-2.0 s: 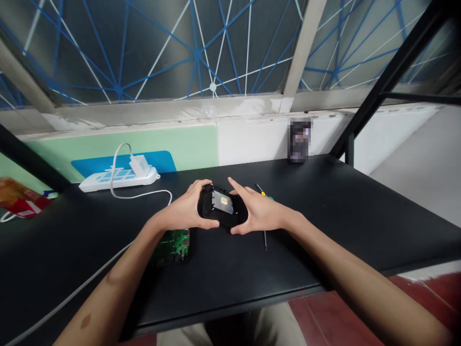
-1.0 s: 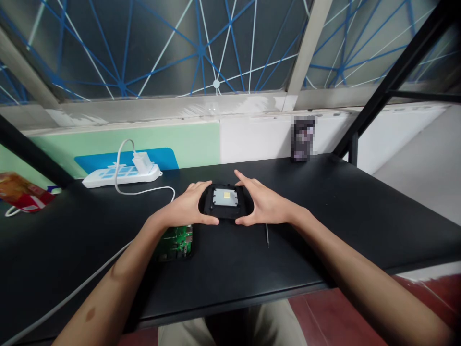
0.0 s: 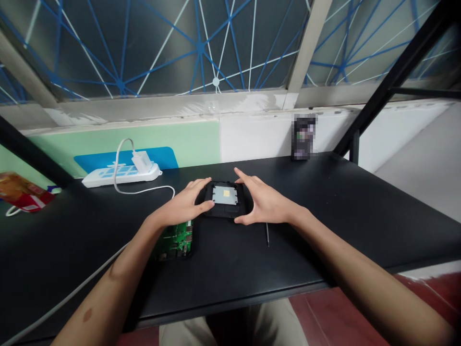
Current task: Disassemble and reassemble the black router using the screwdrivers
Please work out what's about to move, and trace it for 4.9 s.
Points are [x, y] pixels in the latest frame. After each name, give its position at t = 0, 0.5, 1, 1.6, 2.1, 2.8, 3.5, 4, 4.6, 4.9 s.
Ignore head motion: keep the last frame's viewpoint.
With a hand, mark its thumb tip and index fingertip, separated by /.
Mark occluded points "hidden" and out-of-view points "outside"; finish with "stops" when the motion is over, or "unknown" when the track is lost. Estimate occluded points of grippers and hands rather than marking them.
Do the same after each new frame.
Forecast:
black router cover with metal plate: [225, 199] [226, 199] [231, 225] [231, 236] stops
black and yellow screwdriver: [267, 229] [267, 229] [267, 229] [266, 207] [263, 203] [253, 190] [252, 192] [251, 193] [249, 198] [250, 199]
left hand: [216, 202]/[212, 179] [220, 220]/[214, 178] [224, 256]/[221, 199] [228, 270]/[223, 208] stops
right hand: [238, 222]/[237, 167] [239, 221]/[236, 165] [248, 255]/[238, 188] [255, 198]/[264, 186] [257, 190]/[260, 185] [253, 182]/[263, 158] [250, 183]/[258, 160] [252, 185]/[256, 166] [247, 186]/[253, 171] [261, 185]/[255, 177]

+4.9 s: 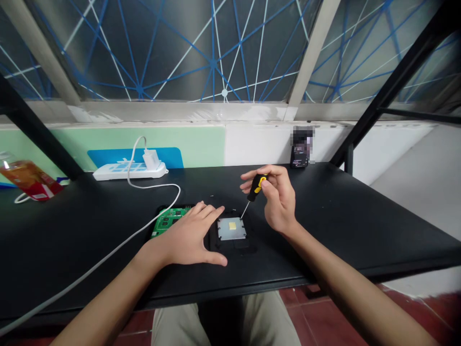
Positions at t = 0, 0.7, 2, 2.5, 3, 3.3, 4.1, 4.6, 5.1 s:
right hand: [263, 181]/[258, 174] [246, 187]/[255, 173] [260, 180]/[256, 166] [247, 187]/[252, 169] [254, 180]/[259, 164] [256, 183]/[255, 168] [252, 182]/[257, 164] [242, 189]/[252, 170] [261, 180]/[256, 164]

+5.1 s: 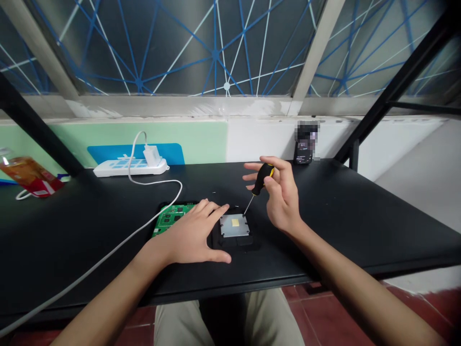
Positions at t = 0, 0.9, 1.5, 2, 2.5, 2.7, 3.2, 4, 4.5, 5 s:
black and yellow screwdriver: [257, 188] [256, 189] [257, 189] [258, 189] [257, 188] [257, 188] [269, 180] [260, 189] stops
left hand: [232, 260]/[229, 206] [233, 260]/[231, 207] [233, 259]/[231, 207] [233, 261]/[231, 206] [233, 260]/[231, 207] [233, 260]/[232, 207] [234, 269]/[237, 209] stops
right hand: [265, 177]/[260, 160] [249, 182]/[257, 163] [253, 181]/[260, 164] [269, 174]/[264, 159] [260, 176]/[264, 155] [262, 177]/[261, 158] [272, 170]/[287, 146] [258, 178]/[265, 156] stops

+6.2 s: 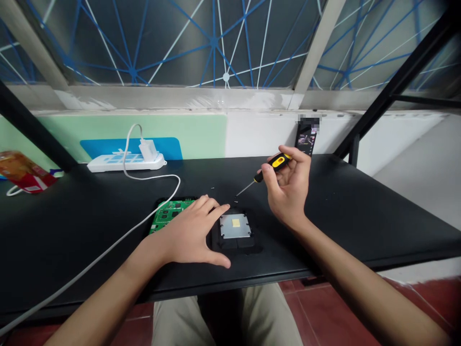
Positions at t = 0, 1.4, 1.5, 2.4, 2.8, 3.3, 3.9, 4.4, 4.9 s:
black and yellow screwdriver: [262, 174] [255, 176] [255, 176] [266, 181] [264, 182] [264, 185] [264, 188] [261, 192] [261, 193]
left hand: [233, 267]/[231, 207] [235, 237]/[234, 204] [235, 237]/[235, 204] [229, 252]/[225, 203] [231, 259]/[226, 205] [227, 271]/[233, 209] [225, 257]/[229, 205] stops
right hand: [265, 168]/[280, 149] [259, 170]/[271, 156] [260, 169]/[271, 155] [266, 168]/[277, 146] [264, 170]/[273, 149] [262, 173]/[271, 151] [261, 176]/[268, 154] [259, 180]/[265, 157] [257, 182]/[264, 159]

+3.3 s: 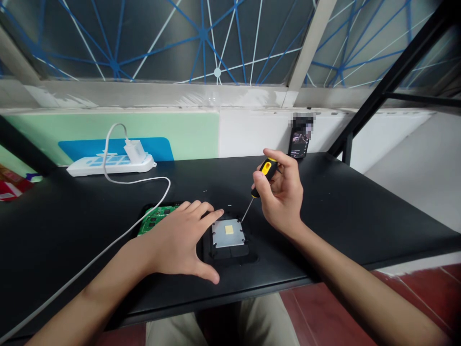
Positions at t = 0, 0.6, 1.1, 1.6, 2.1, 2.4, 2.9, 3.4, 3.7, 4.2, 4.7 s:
black and yellow screwdriver: [257, 189] [257, 193] [254, 198] [254, 200] [253, 200] [253, 200] [250, 204] stops
left hand: [220, 283]/[226, 214] [217, 266]/[222, 209] stops
right hand: [255, 176]/[264, 153] [254, 180]/[261, 157] [252, 184]/[258, 160] [250, 187]/[256, 163] [252, 187]/[259, 164] [252, 188]/[258, 164] [244, 196]/[250, 168] [264, 189]/[253, 176] [241, 198]/[245, 176] [251, 197]/[250, 180] [263, 183]/[254, 168]

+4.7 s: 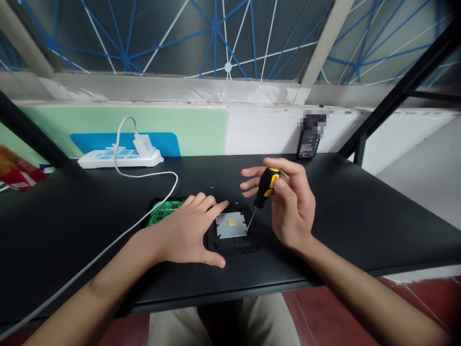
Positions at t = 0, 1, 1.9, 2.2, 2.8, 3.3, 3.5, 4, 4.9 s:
right hand: [276, 180]/[267, 163] [261, 196]/[260, 175] [255, 190]/[268, 169] [283, 182]/[272, 168] [270, 187]/[271, 167] [276, 181]/[272, 168] [253, 187]/[266, 169] [257, 188]/[267, 165] [264, 182]/[266, 159]

